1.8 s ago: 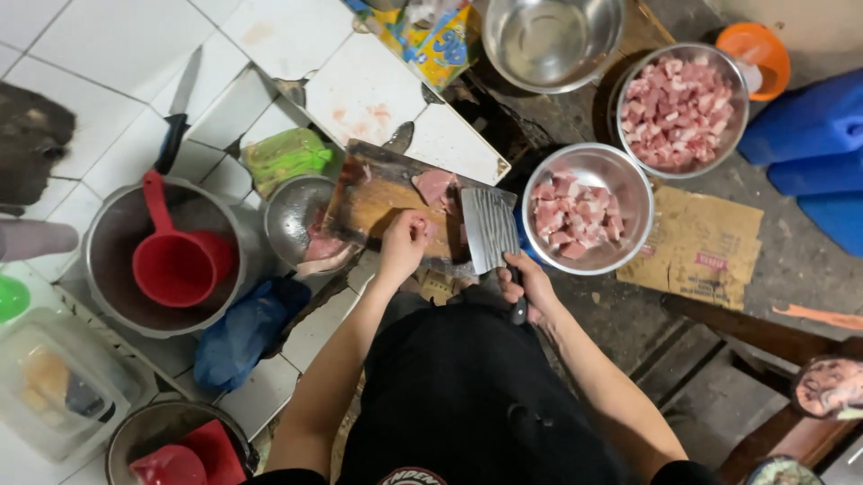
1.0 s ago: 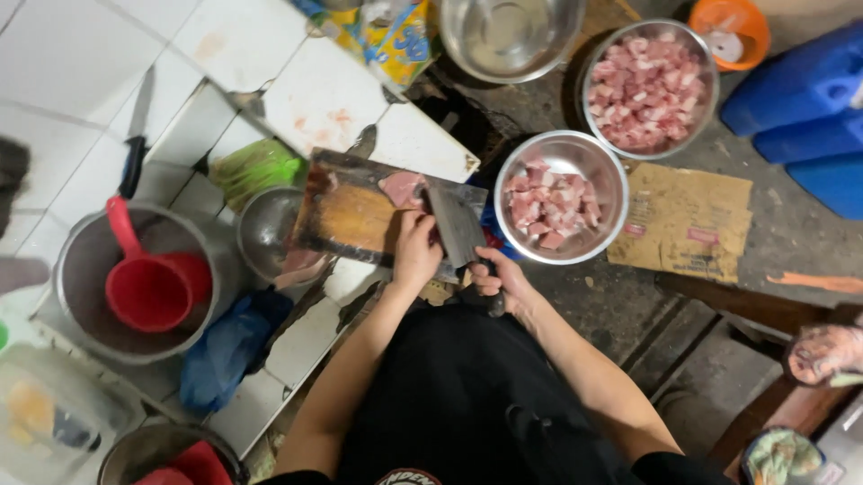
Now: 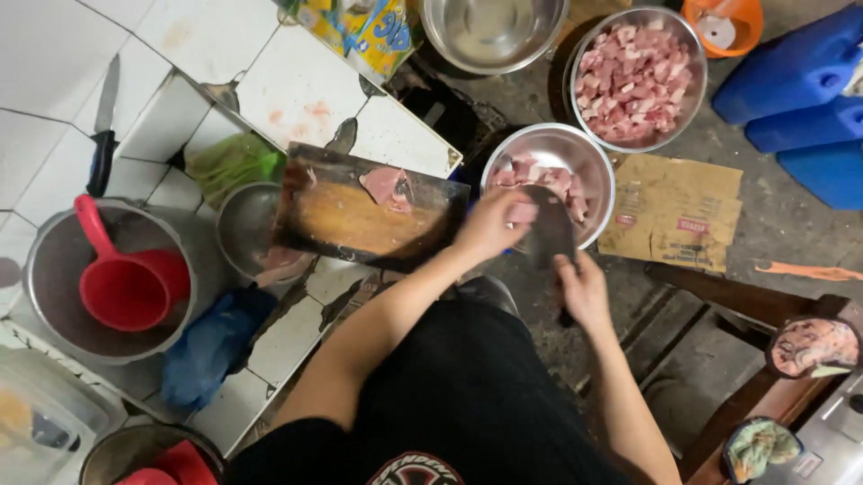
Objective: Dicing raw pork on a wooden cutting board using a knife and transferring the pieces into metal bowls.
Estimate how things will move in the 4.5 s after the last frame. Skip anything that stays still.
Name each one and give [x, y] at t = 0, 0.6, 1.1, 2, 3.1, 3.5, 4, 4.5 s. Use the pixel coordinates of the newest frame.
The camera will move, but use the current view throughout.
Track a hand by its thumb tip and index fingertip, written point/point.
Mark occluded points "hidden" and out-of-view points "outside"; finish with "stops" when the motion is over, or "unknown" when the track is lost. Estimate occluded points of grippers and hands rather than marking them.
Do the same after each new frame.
meat cleaver: [552, 236] [494, 208] [378, 210] [403, 245] [438, 228] [416, 235] [355, 228] [342, 230]
left hand: [526, 225]/[529, 199] [383, 206]/[376, 183] [369, 220]/[351, 202] [375, 205]/[370, 182] [363, 219]/[357, 193] [348, 218]/[331, 207] [341, 224]/[332, 218] [301, 205]/[293, 201]
right hand: [559, 259]/[557, 268] [504, 234]/[514, 240] [401, 237]/[407, 228] [434, 271]/[435, 259] [458, 258]/[467, 253] [436, 261]/[445, 256] [366, 251]/[374, 246] [357, 252]/[365, 239]

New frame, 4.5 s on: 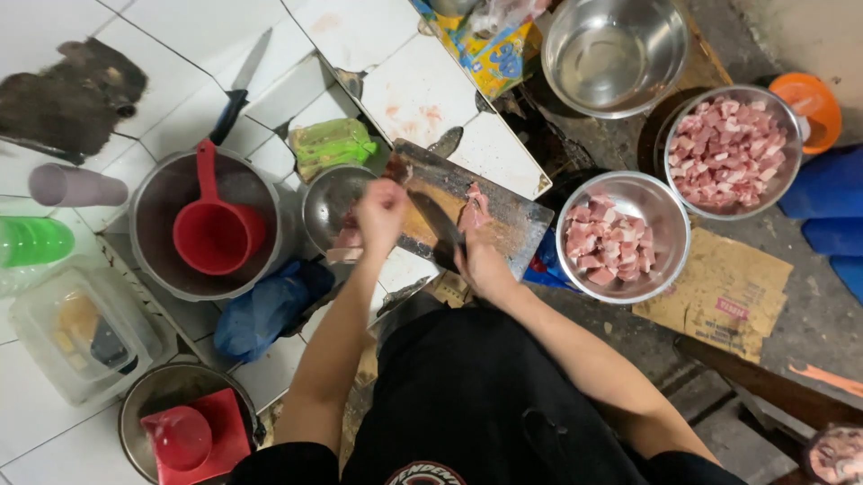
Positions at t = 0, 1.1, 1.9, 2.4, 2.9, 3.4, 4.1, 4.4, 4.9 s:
meat cleaver: [440, 225] [519, 270] [488, 230] [480, 235] [524, 244] [569, 265] [657, 256] [643, 249] [507, 240]
small flat pork slice: [473, 210] [473, 210] [475, 206] [476, 204] [477, 213] [547, 225] hidden hidden hidden
left hand: [403, 194]/[398, 189] [512, 185]/[518, 172] [464, 229]/[465, 225] [449, 199]/[442, 197] [453, 222]/[451, 210] [559, 246]/[563, 207] [545, 234]/[554, 224] [477, 218]/[465, 214] [344, 199]/[337, 186]
right hand: [450, 248]/[457, 238] [533, 295]/[539, 285] [496, 255]/[500, 253] [497, 277]/[506, 258] [533, 261]/[533, 270] [572, 289]/[572, 296] [654, 279]/[667, 267] [647, 278]/[657, 280] [525, 270]/[534, 267]

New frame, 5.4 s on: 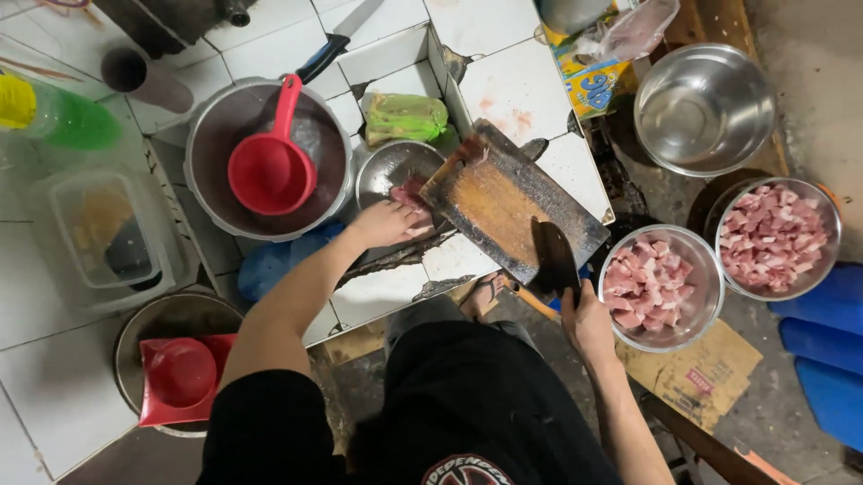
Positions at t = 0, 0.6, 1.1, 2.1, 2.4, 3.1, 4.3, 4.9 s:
meat cleaver: [560, 260] [557, 260] [556, 260] [561, 260] [561, 260] [590, 258] [503, 214] [521, 242]
large pork slab with fat rind: [413, 205] [412, 209] [410, 210] [400, 182] [431, 183] [557, 206] [556, 192] [556, 192]
dark red bony pork chunk: hidden hidden hidden hidden hidden hidden [488, 221] [487, 204]
left hand: [412, 238]/[415, 217] [425, 215]/[402, 170] [429, 217]/[405, 168] [403, 188]/[375, 177] [425, 172]/[395, 176] [502, 247]/[483, 210] [493, 232]/[485, 214] [494, 217]/[476, 187]
right hand: [564, 294]/[571, 290] [563, 290]/[573, 288] [560, 291]/[568, 295] [569, 290]/[578, 292] [570, 291]/[576, 291] [593, 285]/[596, 293] [514, 245]/[522, 244] [534, 271]/[539, 266]

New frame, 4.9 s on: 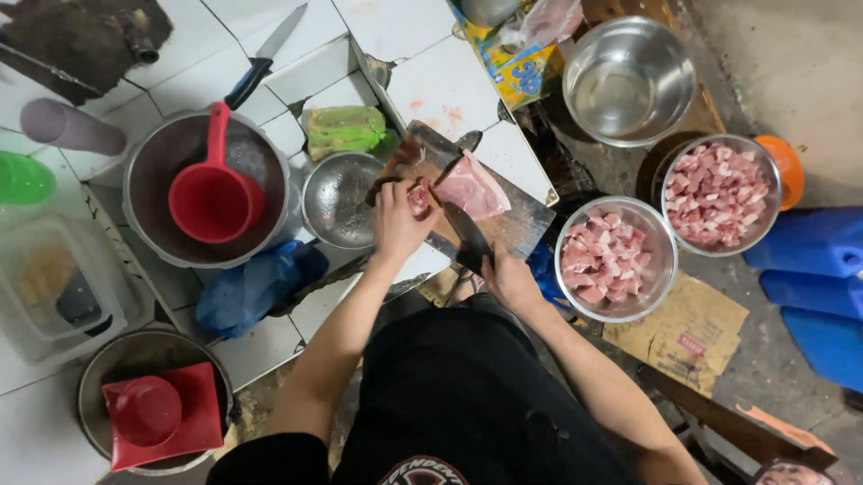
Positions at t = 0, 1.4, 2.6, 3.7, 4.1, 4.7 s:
meat cleaver: [468, 233] [480, 133] [457, 180] [441, 183] [451, 196] [481, 143]
dark red bony pork chunk: [421, 201] [424, 199] [439, 205] [427, 210] [436, 207] [435, 201]
left hand: [436, 213]/[413, 186] [376, 205]/[372, 194] [434, 219]/[427, 214] [438, 211]/[433, 201] [444, 209]/[441, 203] [377, 208]/[366, 201]
right hand: [483, 260]/[490, 254] [482, 196]/[490, 187] [461, 218]/[473, 212] [452, 212]/[462, 211] [458, 221]/[470, 221] [484, 194]/[488, 199]

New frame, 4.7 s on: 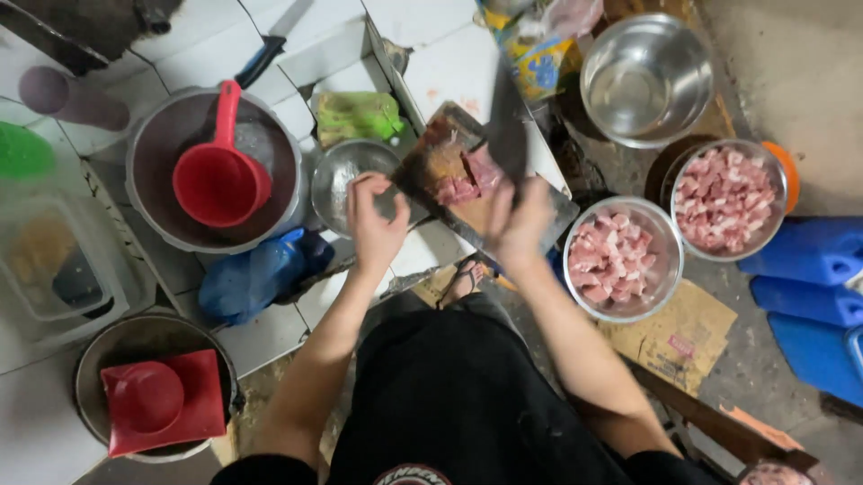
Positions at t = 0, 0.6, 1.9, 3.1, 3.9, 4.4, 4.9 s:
meat cleaver: [507, 132] [464, 179] [498, 208] [552, 191] [502, 118] [474, 148] [520, 106]
dark red bony pork chunk: [456, 190] [446, 191] [449, 188] [479, 162] [480, 169] [464, 174] [480, 169]
left hand: [396, 195]/[386, 187] [448, 199]/[445, 195] [440, 204]/[439, 202] [467, 180]/[465, 170] [457, 182]/[453, 169] [469, 179]/[467, 167] [468, 188]/[464, 180]
right hand: [507, 185]/[510, 190] [468, 208]/[478, 211] [502, 240]/[515, 220] [551, 215]/[563, 209] [507, 164]/[518, 143] [483, 175]/[493, 177] [524, 147]/[543, 119]

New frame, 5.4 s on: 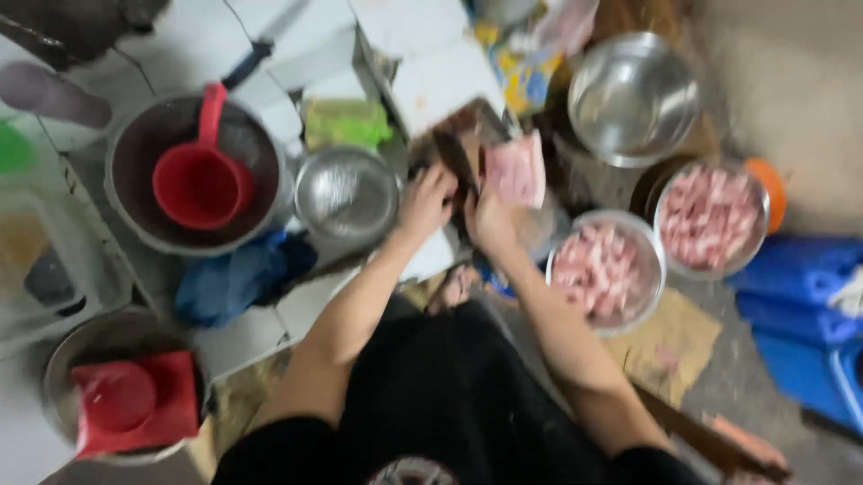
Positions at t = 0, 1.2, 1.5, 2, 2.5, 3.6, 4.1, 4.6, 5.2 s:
meat cleaver: [457, 163] [532, 255] [532, 272] [547, 282] [541, 257] [556, 246] [586, 245] [558, 243] [558, 243]
dark red bony pork chunk: hidden [466, 189] [568, 231] [664, 264] hidden hidden hidden hidden hidden
left hand: [448, 203]/[450, 189] [485, 211]/[473, 190] [582, 248]/[582, 232] [675, 272]/[695, 253] [554, 204]/[560, 190] [496, 268]/[488, 272] stops
right hand: [465, 193]/[475, 201] [532, 284]/[539, 286] [532, 285]/[537, 284] [544, 286]/[546, 277] [544, 283]/[549, 279] [559, 270]/[567, 274] [589, 264]/[585, 272] [562, 267]/[572, 267] [562, 267]/[571, 269]

